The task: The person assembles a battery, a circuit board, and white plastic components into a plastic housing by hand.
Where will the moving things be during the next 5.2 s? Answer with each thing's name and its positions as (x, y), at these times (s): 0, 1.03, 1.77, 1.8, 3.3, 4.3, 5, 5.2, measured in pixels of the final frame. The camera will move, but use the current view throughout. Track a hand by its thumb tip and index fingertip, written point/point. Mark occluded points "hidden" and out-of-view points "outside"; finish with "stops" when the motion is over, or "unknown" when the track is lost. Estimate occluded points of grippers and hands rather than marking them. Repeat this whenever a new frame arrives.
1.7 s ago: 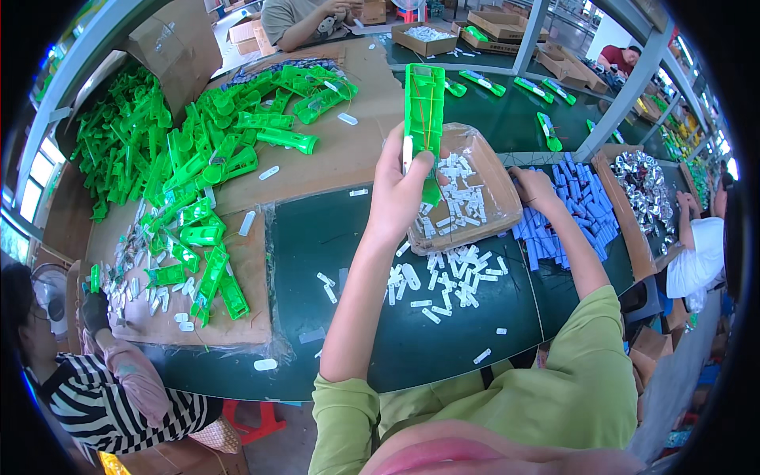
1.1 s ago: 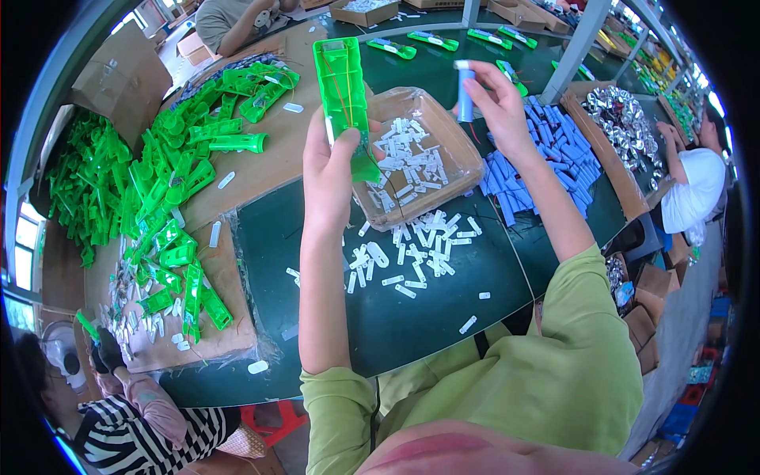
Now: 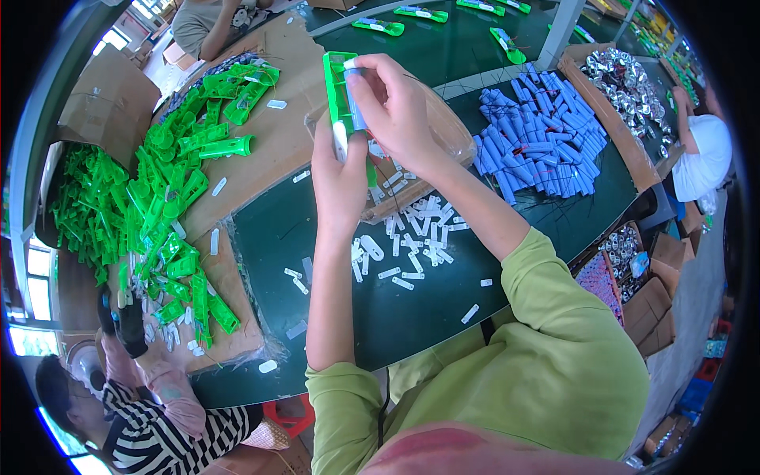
green plastic housing: (344, 104) (353, 125) (338, 126) (338, 126) (283, 142) (354, 117) (375, 116) (374, 115)
blue cylindrical battery: (356, 101) (356, 106) (337, 106) (340, 108) (268, 110) (364, 114) (378, 96) (364, 89)
left hand: (358, 134)/(347, 106) (363, 140)/(365, 124) (346, 135)/(351, 123) (344, 136)/(349, 125) (275, 136)/(286, 123) (355, 156)/(350, 116) (369, 134)/(370, 113) (359, 133)/(355, 123)
right hand: (349, 84)/(353, 73) (356, 87)/(341, 70) (345, 104)/(338, 62) (354, 97)/(347, 54) (371, 149)/(369, 145) (393, 64)/(396, 54) (386, 87)/(370, 57) (361, 78)/(352, 58)

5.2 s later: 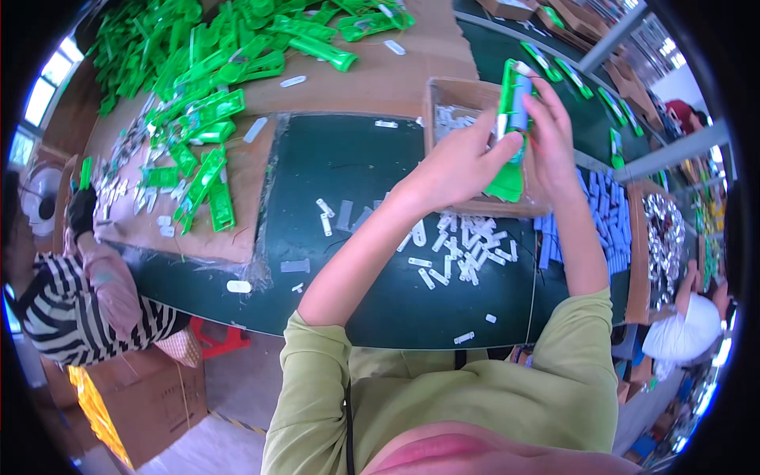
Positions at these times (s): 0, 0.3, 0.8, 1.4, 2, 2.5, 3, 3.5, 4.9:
green plastic housing: (511, 128) (561, 105) (577, 130) stops
blue cylindrical battery: (519, 103) (564, 92) (580, 125) stops
green plastic housing: (211, 110) (211, 110) (258, 71) (571, 124) outside (455, 31) (504, 61) (481, 57) (546, 133)
white wired light module: hidden hidden hidden hidden (514, 172) (621, 161) (625, 148) (613, 132) (572, 107)
left hand: (507, 137)/(497, 123) (286, 106)/(273, 73) (245, 100)/(239, 69) (533, 116)/(519, 83) (397, 15)/(398, 6) (407, 37)/(416, 48) (463, 57)/(474, 76) (449, 60)/(460, 80) (520, 146)/(507, 147)
right hand: (528, 95)/(524, 72) (569, 79)/(568, 74) (574, 105)/(578, 107) (575, 209)/(541, 158) (513, 204)/(490, 172) (608, 170)/(611, 141) (620, 139)/(619, 125) (621, 141)/(604, 123) (588, 108)/(584, 98)

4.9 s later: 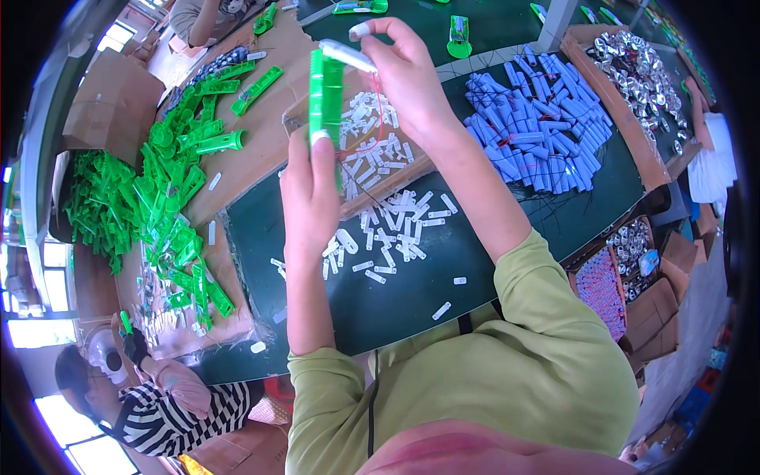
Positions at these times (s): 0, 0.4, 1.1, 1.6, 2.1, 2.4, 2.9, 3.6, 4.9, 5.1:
green plastic housing: (325, 113) (314, 110) (361, 123) (324, 112) (264, 120) (275, 117) (286, 113) (312, 105) (314, 115) (306, 122)
white wired light module: (348, 56) (343, 64) (349, 81) (321, 43) hidden hidden hidden hidden hidden hidden
left hand: (320, 141)/(330, 142) (311, 139)/(317, 143) (347, 145)/(355, 151) (292, 138)/(320, 103) (243, 142)/(271, 110) (254, 143)/(272, 106) (270, 139)/(276, 104) (304, 137)/(304, 96) (313, 128)/(319, 110) (310, 135)/(316, 115)
right hand: (363, 40)/(355, 34) (350, 55)/(342, 55) (374, 26)/(345, 42) (384, 13)/(332, 36) (308, 134)/(308, 115) (307, 150)/(307, 126) (314, 136)/(313, 97) (332, 106)/(337, 100) (387, 123)/(387, 118) (482, 83)/(482, 83)

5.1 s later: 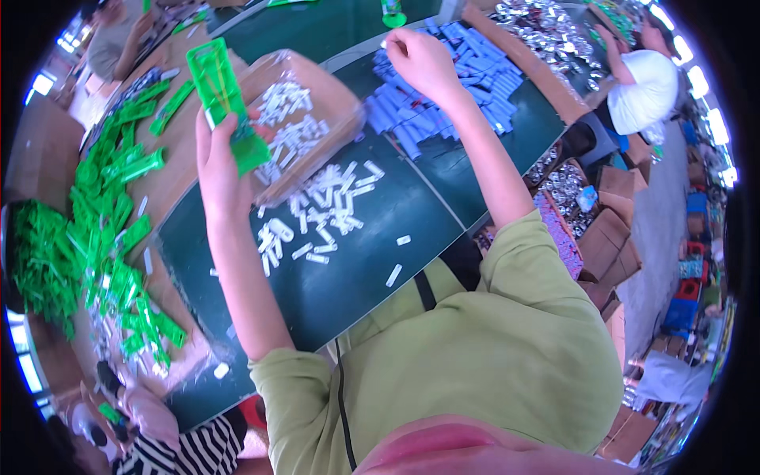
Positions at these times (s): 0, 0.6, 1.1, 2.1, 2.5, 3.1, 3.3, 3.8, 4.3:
green plastic housing: (226, 104) (228, 102) (248, 96) (252, 102) (239, 116) (192, 229) (202, 227) (213, 228) (218, 226)
blue cylindrical battery: hidden hidden (382, 17) (255, 84) (234, 94) (186, 222) (199, 223) (213, 225) (218, 225)
left hand: (231, 115)/(235, 98) (232, 118)/(232, 94) (256, 114)/(253, 89) (270, 111)/(257, 92) (245, 116)/(239, 102) (201, 244)/(194, 225) (211, 245)/(204, 227) (224, 247)/(214, 228) (227, 245)/(218, 228)
right hand: (392, 49)/(392, 49) (395, 56)/(400, 51) (384, 5)/(372, 1) (253, 74)/(255, 61) (232, 78)/(239, 58) (278, 95)/(270, 95) (274, 100)/(269, 97) (296, 148)/(286, 143) (292, 170)/(279, 174)

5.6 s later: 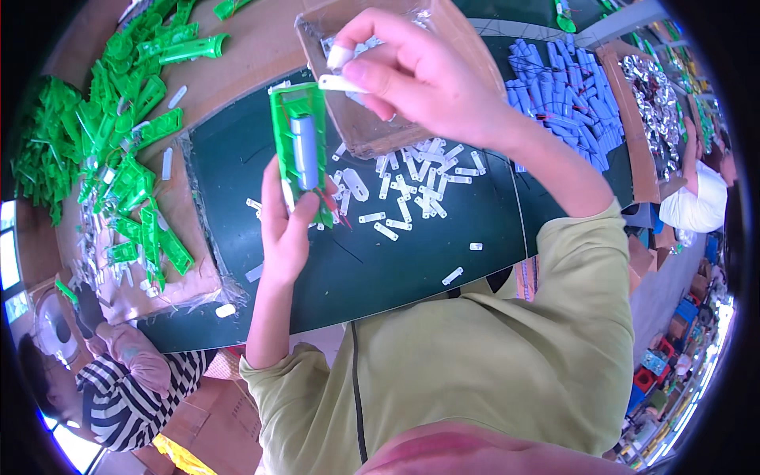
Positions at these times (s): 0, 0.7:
green plastic housing: (302, 152) (412, 168)
blue cylindrical battery: (305, 152) (420, 158)
small white plastic strip: (342, 83) (435, 95)
left hand: (313, 198)/(297, 150) (419, 215)/(400, 158)
right hand: (347, 77)/(339, 71) (446, 101)/(452, 83)

